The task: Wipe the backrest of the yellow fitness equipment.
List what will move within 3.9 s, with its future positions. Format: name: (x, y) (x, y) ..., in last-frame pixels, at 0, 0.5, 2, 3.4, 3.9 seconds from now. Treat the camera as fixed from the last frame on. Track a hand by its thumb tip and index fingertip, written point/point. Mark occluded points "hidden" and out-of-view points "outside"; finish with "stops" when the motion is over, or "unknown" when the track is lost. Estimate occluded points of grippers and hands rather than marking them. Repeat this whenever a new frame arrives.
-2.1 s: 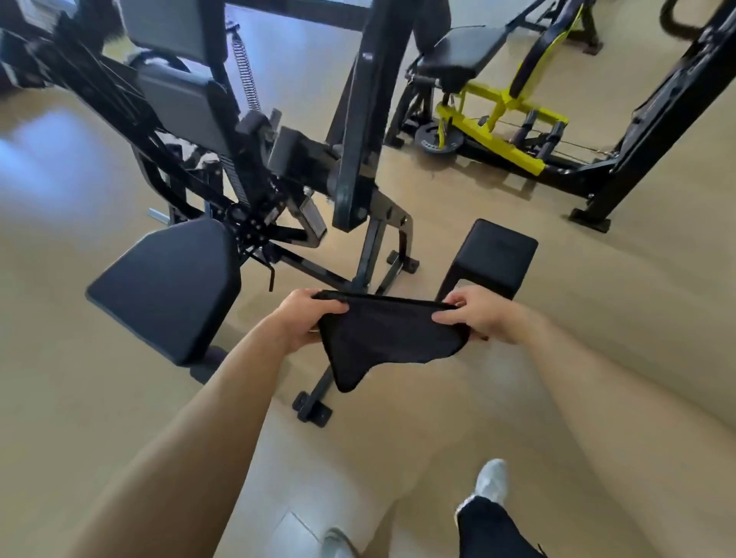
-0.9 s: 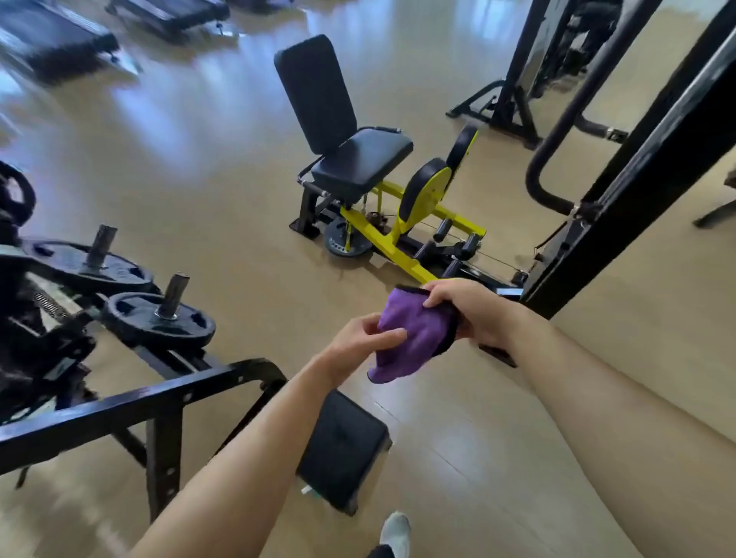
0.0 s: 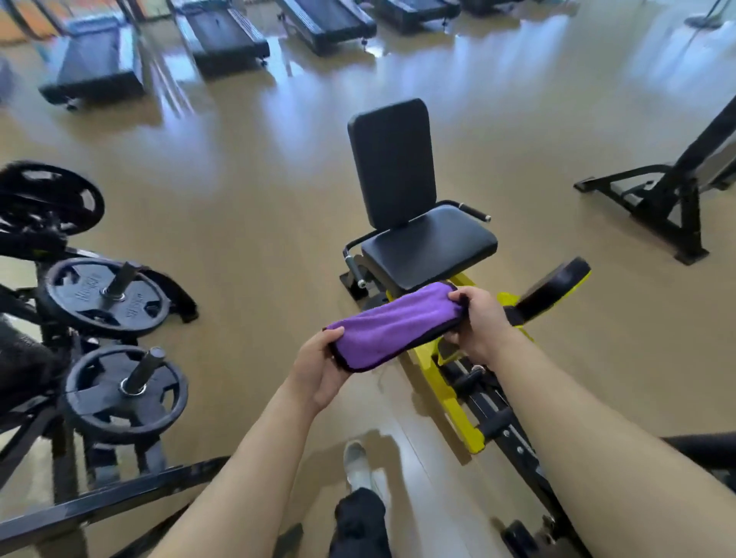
purple and dark gray towel: (397, 327) (374, 196) (383, 110) (390, 109) (394, 112)
left hand: (346, 334)/(359, 326) (331, 194)/(328, 182) (369, 111)/(359, 113) (372, 121)/(371, 109) (379, 114)/(382, 104)
right hand: (447, 298)/(445, 296) (405, 183)/(411, 188) (378, 109)/(379, 109) (387, 109)/(397, 99) (395, 117)/(411, 119)

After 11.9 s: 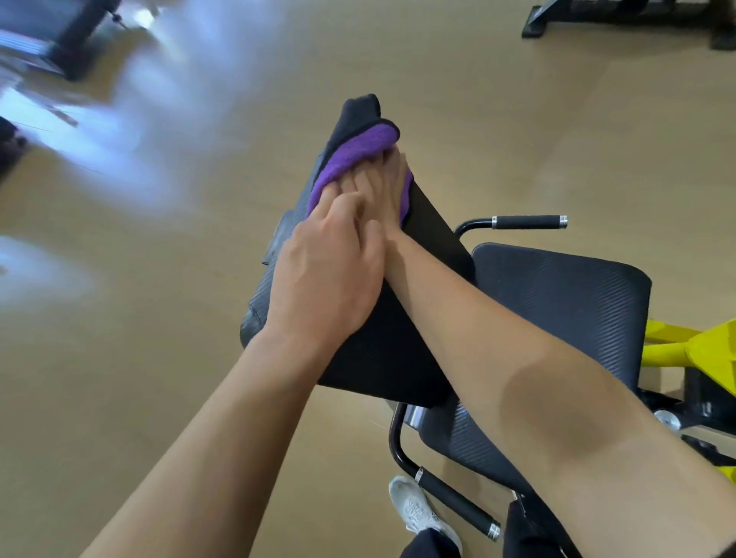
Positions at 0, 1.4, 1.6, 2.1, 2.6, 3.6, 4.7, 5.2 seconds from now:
purple and dark gray towel: (361, 167) (376, 166) (362, 172) (401, 191) (397, 200) (455, 252) hidden (470, 299)
left hand: (363, 216)/(362, 215) (361, 138)/(367, 122) (344, 138)/(338, 127) (392, 143)/(394, 153) (370, 144)/(377, 153) (454, 211)/(451, 215) (468, 251)/(472, 251) (480, 254)/(486, 249)
right hand: (356, 172)/(362, 149) (382, 132)/(376, 143) (348, 119)/(330, 150) (410, 162)/(406, 191) (400, 154)/(389, 177) (457, 231)/(450, 246) (472, 267)/(466, 267) (477, 266)/(465, 264)

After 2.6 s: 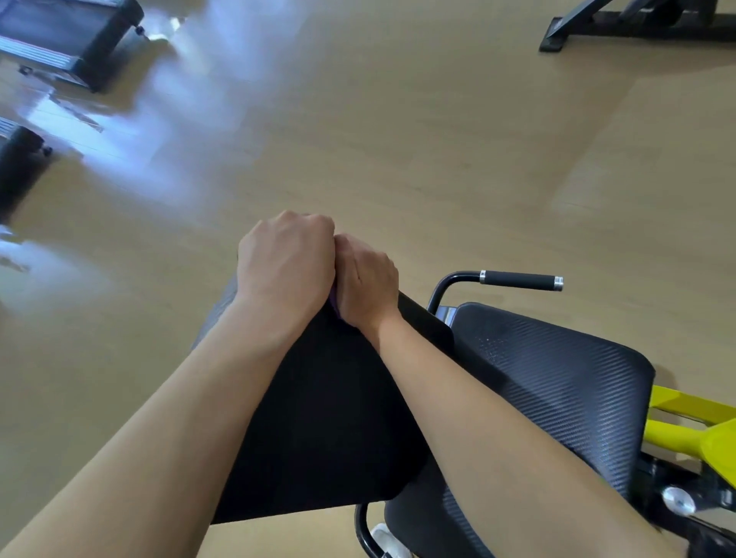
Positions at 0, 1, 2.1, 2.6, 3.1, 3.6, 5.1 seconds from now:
purple and dark gray towel: (336, 299) (422, 332) hidden (444, 375) (445, 354) (441, 350) (414, 471)
left hand: (300, 242)/(312, 248) (419, 289)/(419, 290) (443, 321)/(447, 322) (456, 326)/(465, 319) (469, 411)/(479, 403) (450, 381)/(456, 367) (377, 522)/(406, 494)
right hand: (342, 246)/(332, 267) (426, 307)/(419, 322) (447, 340)/(444, 334) (452, 341)/(441, 333) (459, 310)/(447, 343) (437, 306)/(423, 324) (427, 415)/(399, 421)

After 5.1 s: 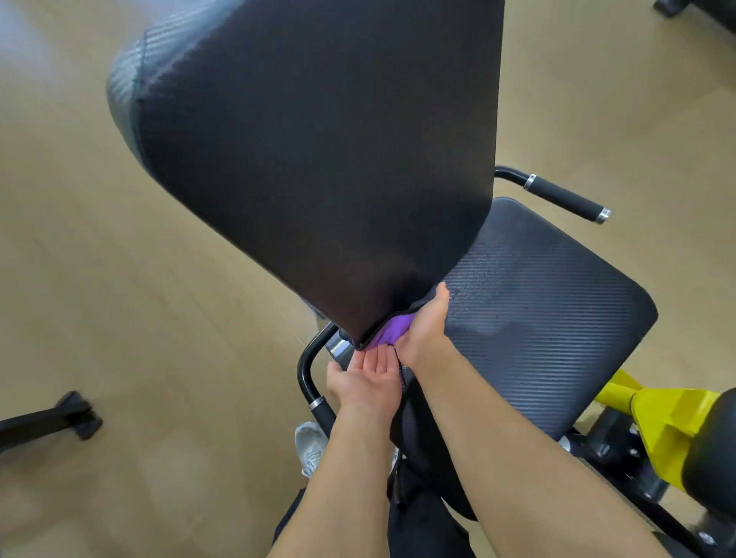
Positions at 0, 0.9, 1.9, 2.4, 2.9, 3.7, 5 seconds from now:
purple and dark gray towel: (394, 327) (403, 315) (341, 329) (319, 309) (291, 284) (205, 201) (161, 139)
left hand: (339, 358)/(372, 347) (344, 347)/(390, 331) (341, 320)/(373, 330) unknown
right hand: (433, 278)/(395, 277) (439, 264)/(413, 271) (384, 323)/(356, 341) (421, 292)/(399, 296) (415, 234)/(394, 230) (343, 139)/(364, 73) (368, 101)/(395, 66)

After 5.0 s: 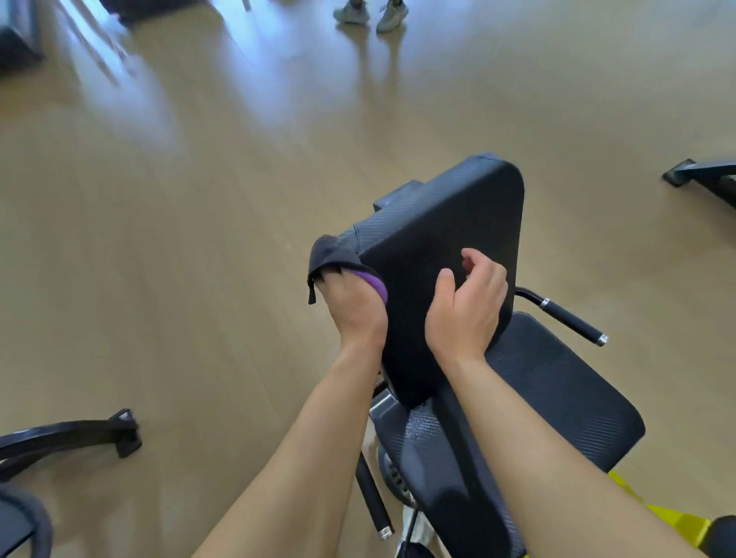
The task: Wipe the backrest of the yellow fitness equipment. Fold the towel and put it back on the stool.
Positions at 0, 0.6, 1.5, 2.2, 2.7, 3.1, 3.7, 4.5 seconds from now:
purple and dark gray towel: (345, 267) (448, 176) (207, 484) outside hidden hidden hidden hidden
left hand: (333, 259)/(343, 248) (473, 205)/(477, 183) (199, 492)/(194, 446) outside unknown
right hand: (448, 268)/(462, 252) (542, 213)/(553, 194) (259, 476)/(248, 430) outside unknown

